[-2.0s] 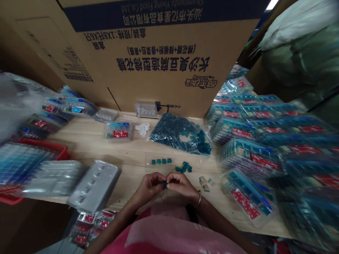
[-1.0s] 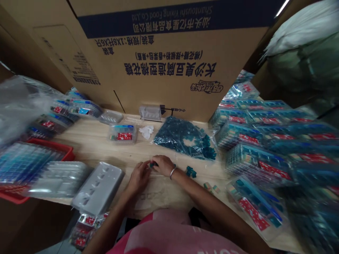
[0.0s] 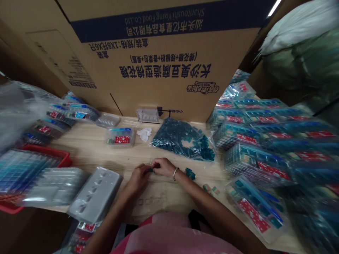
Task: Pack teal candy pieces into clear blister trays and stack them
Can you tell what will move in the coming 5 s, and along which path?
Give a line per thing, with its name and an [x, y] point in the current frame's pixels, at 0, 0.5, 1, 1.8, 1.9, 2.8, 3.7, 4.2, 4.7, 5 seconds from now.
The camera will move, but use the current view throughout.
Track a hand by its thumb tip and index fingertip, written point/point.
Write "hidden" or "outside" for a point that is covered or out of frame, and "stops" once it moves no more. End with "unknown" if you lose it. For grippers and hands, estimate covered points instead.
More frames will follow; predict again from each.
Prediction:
teal candy piece: [151, 170] [150, 170] [151, 170] [151, 169] [150, 168] [151, 169] [151, 169] [152, 167] [152, 163] [152, 163]
left hand: [148, 173]/[153, 169] [147, 173]/[152, 171] [147, 172]/[151, 170] [147, 172]/[150, 172] [147, 172]/[150, 172] [148, 173]/[151, 172] [148, 173]/[153, 168] [152, 169]/[154, 167] [147, 196]/[147, 186] [154, 190]/[153, 183]
right hand: [154, 170]/[152, 170] [154, 169]/[151, 170] [153, 171]/[151, 170] [153, 168]/[151, 170] [154, 167]/[151, 169] [153, 167]/[153, 169] [154, 165]/[152, 167] [188, 174]/[185, 177] [180, 187]/[177, 187] [180, 187]/[176, 185]

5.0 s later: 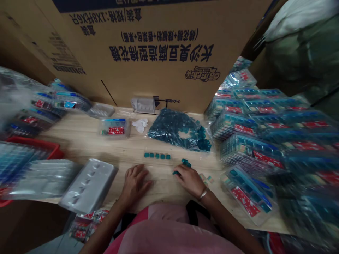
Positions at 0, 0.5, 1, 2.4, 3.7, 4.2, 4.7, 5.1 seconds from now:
teal candy piece: [175, 173] [167, 183] [168, 180] [167, 177] hidden [168, 183] stops
teal candy piece: hidden hidden hidden hidden [191, 160] [183, 165] [173, 169] [159, 179]
left hand: [149, 180]/[149, 173] [164, 182]/[165, 183] [163, 180]/[165, 179] [166, 176]/[164, 175] [178, 172]/[183, 172] [176, 166]/[175, 164] [169, 170]/[168, 168] [156, 177]/[156, 175]
right hand: [175, 176]/[171, 175] [170, 185]/[167, 181] [168, 184]/[166, 186] [167, 178]/[168, 176] [189, 161]/[185, 161] [178, 168]/[172, 164] [171, 170]/[167, 165] [160, 179]/[160, 178]

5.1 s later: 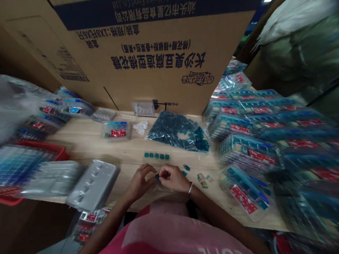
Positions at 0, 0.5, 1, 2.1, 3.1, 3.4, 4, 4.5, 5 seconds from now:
teal candy piece: hidden hidden [169, 174] [153, 173] [155, 180] stops
teal candy piece: hidden hidden hidden hidden [178, 175] [160, 191] hidden hidden [157, 189]
left hand: [155, 177]/[156, 176] [152, 184]/[155, 178] [161, 180]/[162, 173] [155, 173]/[152, 175] [160, 182]/[160, 175] [157, 192]/[157, 192] [154, 191]/[154, 198] [158, 196]/[155, 198] [159, 195]/[153, 195]
right hand: [160, 179]/[160, 178] [176, 171]/[172, 172] [170, 174]/[169, 171] [155, 178]/[155, 172] [178, 179]/[176, 176] [158, 198]/[159, 192] [157, 197]/[156, 196] [160, 196]/[157, 198] [163, 198]/[160, 195]

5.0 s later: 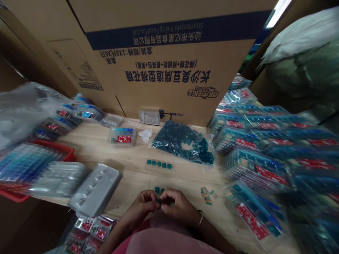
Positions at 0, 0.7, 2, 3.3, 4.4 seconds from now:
teal candy piece: [158, 200] [157, 213] hidden [159, 188] [159, 188]
clear tray with red packet and blue tool: [122, 136] [122, 136] [122, 136] [123, 136] [141, 190]
left hand: [160, 206]/[153, 206] [158, 219]/[155, 209] [150, 193]/[149, 191] [122, 143]/[124, 125] [142, 204]/[146, 178]
right hand: [164, 210]/[161, 207] [163, 214]/[161, 214] [151, 197]/[149, 194] [174, 203]/[170, 189] [182, 204]/[176, 189]

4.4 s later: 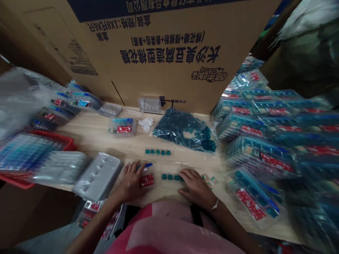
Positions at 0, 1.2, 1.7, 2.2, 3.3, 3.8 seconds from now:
teal candy piece: [148, 151] [148, 151] [148, 151] [148, 151] hidden [136, 143]
teal candy piece: [164, 176] [132, 185] hidden hidden hidden hidden
clear five-slot blister strip: [158, 152] [158, 152] [158, 152] [158, 152] [174, 160] [146, 143]
clear five-slot blister strip: [176, 178] [147, 181] [152, 173] [165, 178] stops
clear tray with red packet and blue tool: [142, 176] [145, 179] [152, 178] [165, 185] stops
clear tray with red packet and blue tool: [122, 127] [122, 127] [122, 127] [123, 128] [146, 149] [146, 149]
left hand: [144, 189]/[147, 165] [131, 188]/[136, 179] [140, 175]/[140, 167] [119, 136]/[125, 116] [175, 162]/[182, 156] [138, 146]/[138, 134]
right hand: [182, 189]/[176, 176] [162, 181]/[149, 174] [161, 171]/[155, 164] [176, 175]/[169, 168] [192, 170]/[188, 171] [159, 148]/[157, 139]

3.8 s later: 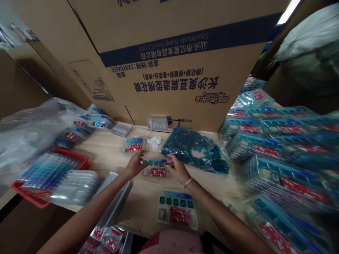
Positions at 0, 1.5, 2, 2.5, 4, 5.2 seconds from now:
clear five-slot blister strip: [156, 163] [172, 197] [172, 192] [203, 195] hidden hidden
clear tray with red packet and blue tool: [155, 169] [174, 206] [174, 203] [205, 207] hidden hidden
crumpled white tissue: [154, 143] [154, 143] [154, 143] [154, 143] [154, 143] [177, 176]
left hand: [147, 165]/[148, 154] [167, 203]/[159, 186] unknown
right hand: [169, 168]/[166, 158] [180, 227]/[173, 187] [178, 225]/[177, 185] [252, 247]/[259, 207] unknown

